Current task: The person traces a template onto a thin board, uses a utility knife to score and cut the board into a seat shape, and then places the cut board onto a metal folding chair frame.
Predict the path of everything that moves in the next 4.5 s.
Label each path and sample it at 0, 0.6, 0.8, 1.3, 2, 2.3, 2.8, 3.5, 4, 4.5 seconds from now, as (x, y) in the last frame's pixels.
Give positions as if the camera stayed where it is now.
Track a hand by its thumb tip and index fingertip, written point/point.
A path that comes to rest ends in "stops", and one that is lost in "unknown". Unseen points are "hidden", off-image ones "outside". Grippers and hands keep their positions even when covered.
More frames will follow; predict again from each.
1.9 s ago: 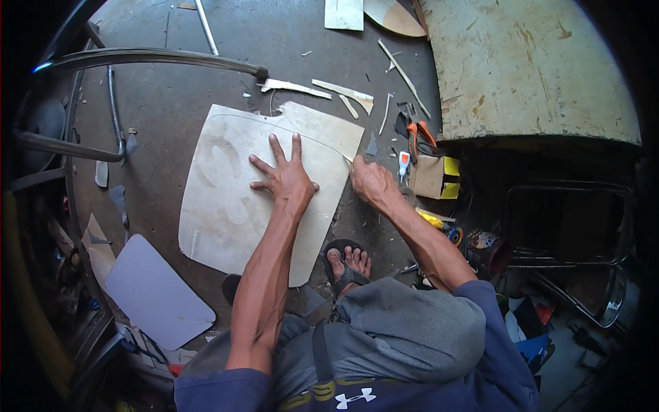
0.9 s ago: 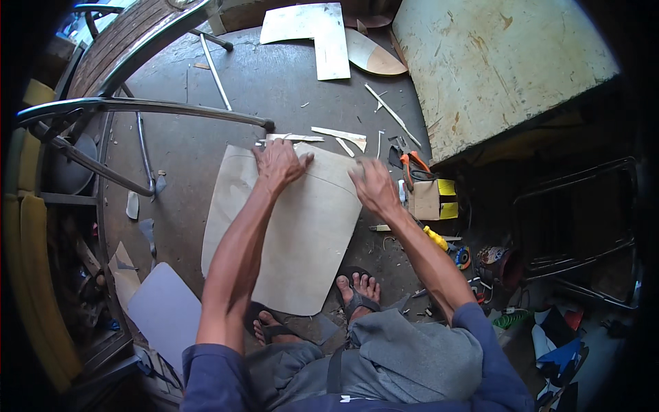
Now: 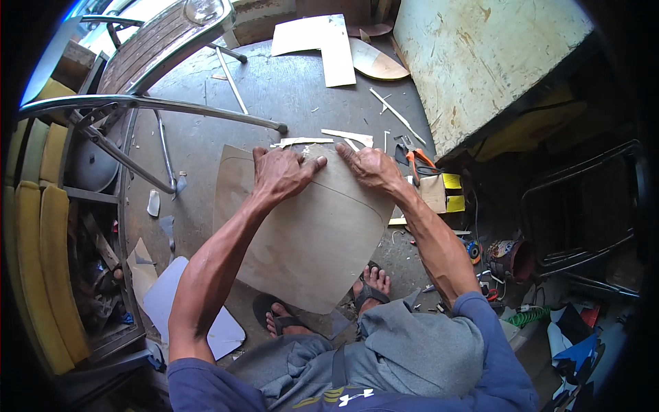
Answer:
thin seat-shaped board: (304, 227) (315, 214) (300, 211) (299, 216) (305, 223) (303, 224) (304, 225) (304, 226) (305, 228) (300, 227)
utility knife: (398, 220) (398, 220) (398, 220) (407, 220) (335, 160) (327, 156) (327, 157) (333, 165) (353, 191) (360, 206)
left hand: (322, 162)/(297, 174) (265, 136)/(243, 129) (252, 136)/(240, 150) (290, 149)/(271, 148) (311, 168)/(289, 156) stops
right hand: (337, 146)/(356, 173) (372, 141)/(387, 169) (387, 163)/(389, 177) (414, 228)/(418, 219) (342, 168)/(349, 170) (339, 165)/(347, 164) (340, 166)/(348, 163) (347, 173)/(357, 174) (360, 200)/(371, 201) (365, 212)/(375, 213)

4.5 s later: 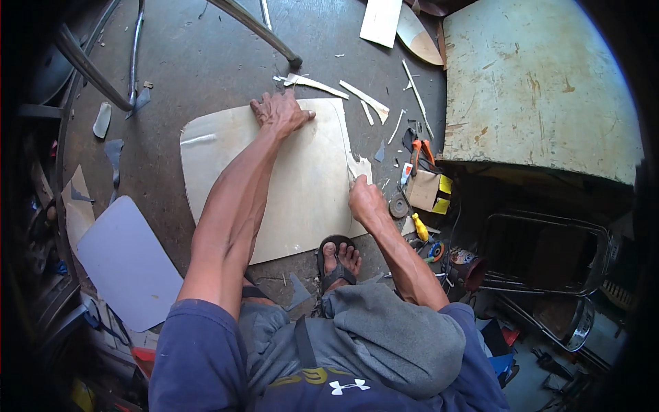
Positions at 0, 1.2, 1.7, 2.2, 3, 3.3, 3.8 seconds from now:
thin seat-shaped board: (276, 180) (281, 177) (269, 211) (246, 223) (281, 243) (289, 252) (248, 207)
utility knife: (353, 178) (394, 195) hidden hidden hidden (404, 284) (404, 284)
long notched board offcut: hidden hidden hidden hidden hidden (379, 225) (412, 163)
left hand: (311, 115)/(288, 97) (316, 97)/(285, 94) (249, 109)/(220, 117) (237, 126)/(208, 132) (316, 158)/(277, 164) (316, 167)/(277, 168) (222, 105)/(198, 118)
right hand: (354, 185)/(362, 187) (391, 193)/(395, 186) (357, 177)/(336, 203) (338, 209)/(349, 207) (348, 153)/(357, 149) (380, 138)/(367, 153) (368, 209)/(359, 195)

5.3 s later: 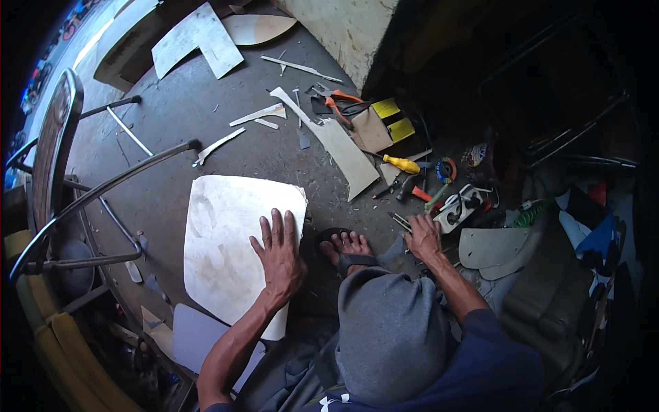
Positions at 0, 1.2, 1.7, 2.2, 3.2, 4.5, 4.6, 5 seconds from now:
thin seat-shaped board: (243, 247) (279, 204) (295, 212) (284, 219) (258, 232) (258, 214) stops
utility knife: (402, 221) (369, 195) (362, 182) (333, 191) (360, 226) stops
yellow and brown cardboard box: (382, 126) (382, 126) (382, 126) (382, 126) (360, 159) (365, 160) stops
left hand: (292, 255)/(286, 215) (314, 238)/(301, 173) (325, 244)/(320, 180) (313, 258)/(318, 189) (302, 249)/(303, 202) (300, 222)/(293, 180) (300, 218)/(292, 176) (293, 219)/(284, 176)
right hand: (408, 232)/(410, 221) (370, 202)/(371, 193) (368, 191)/(365, 172) (342, 197)/(336, 171) (364, 144)/(368, 131) (506, 205)/(499, 205) (494, 219)/(494, 220) (470, 274)/(473, 274)

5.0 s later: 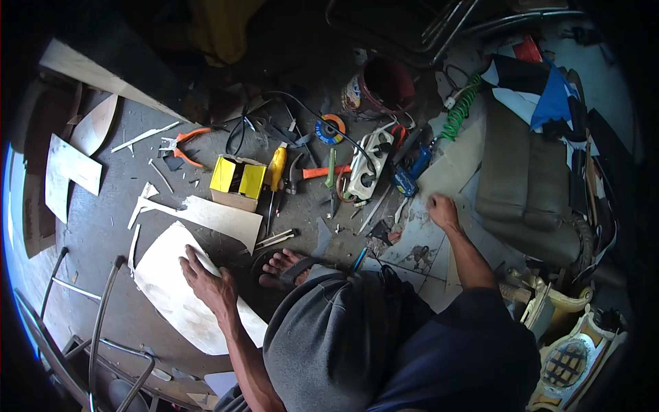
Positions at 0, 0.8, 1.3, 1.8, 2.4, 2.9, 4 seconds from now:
thin seat-shaped board: (191, 288) (193, 290) (193, 285) (192, 296) (187, 326) (213, 315) (212, 326)
grey-beige curved sheet piece: (453, 175) (463, 158) (463, 158) (463, 158) hidden hidden hidden
orange-handled snips: (398, 135) (400, 136) (427, 143) (382, 197) (359, 222) (359, 222) hidden
green-handled scissors: (332, 178) (332, 178) (332, 178) (332, 178) (332, 178) (332, 178) (223, 280)
left hand: (219, 272)/(186, 247) (225, 266)/(194, 245) (180, 236)/(156, 225) (156, 267)/(145, 270) (146, 300)/(136, 297) (145, 306)/(155, 302) (157, 319)/(158, 320)
right hand: (425, 203)/(430, 199) (415, 162)/(408, 145) (435, 142)/(430, 132) (368, 200)/(377, 182) (338, 169)/(336, 160) (352, 170)/(343, 164) (218, 307)/(214, 274)

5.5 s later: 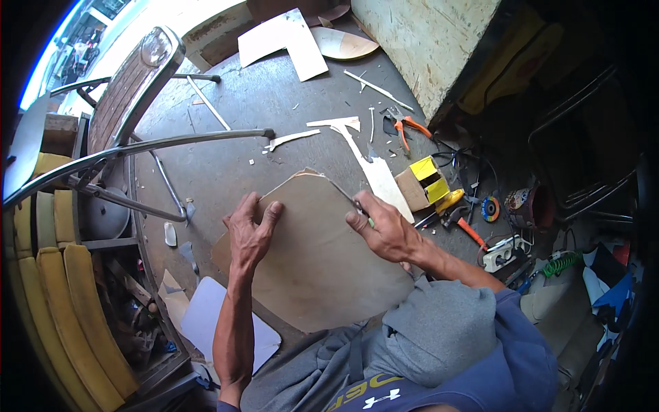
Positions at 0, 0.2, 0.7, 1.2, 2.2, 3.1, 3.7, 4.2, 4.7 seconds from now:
thin seat-shaped board: (314, 252) (312, 253) (312, 254) (309, 256) (303, 260) stops
green-handled scissors: (360, 210) (359, 209) (352, 199) (358, 196) (357, 184) (361, 182) (357, 172) (354, 169) (343, 165)
left hand: (280, 202)/(264, 210) (279, 204)/(264, 211) (283, 205)/(267, 209) (284, 208)/(266, 210) (288, 208)/(269, 214) (293, 206)/(272, 213) stops
right hand: (349, 218)/(358, 208) (349, 220)/(360, 206) (343, 206)/(354, 198) (344, 206)/(356, 197) (354, 198)/(364, 190) (354, 197)/(368, 186) (354, 187)/(369, 174) (351, 188)/(364, 169) (342, 184)/(363, 164)

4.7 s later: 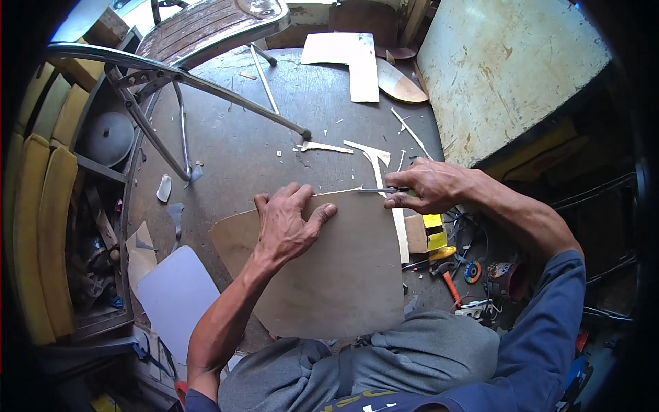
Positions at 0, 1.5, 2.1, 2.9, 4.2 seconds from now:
thin seat-shaped board: (317, 266) (314, 268) (276, 229) (276, 274) (282, 270)
green-handled scissors: (391, 190) (362, 186) (406, 200) (367, 243) (381, 234)
left hand: (334, 208)/(305, 209) (339, 216)/(298, 182) (218, 184)/(212, 196) (304, 226)/(284, 222) (318, 229)/(297, 223)
right hand: (386, 205)/(402, 195) (360, 206)/(383, 188) (401, 218)/(409, 209) (352, 251)/(358, 241) (370, 248)/(376, 238)

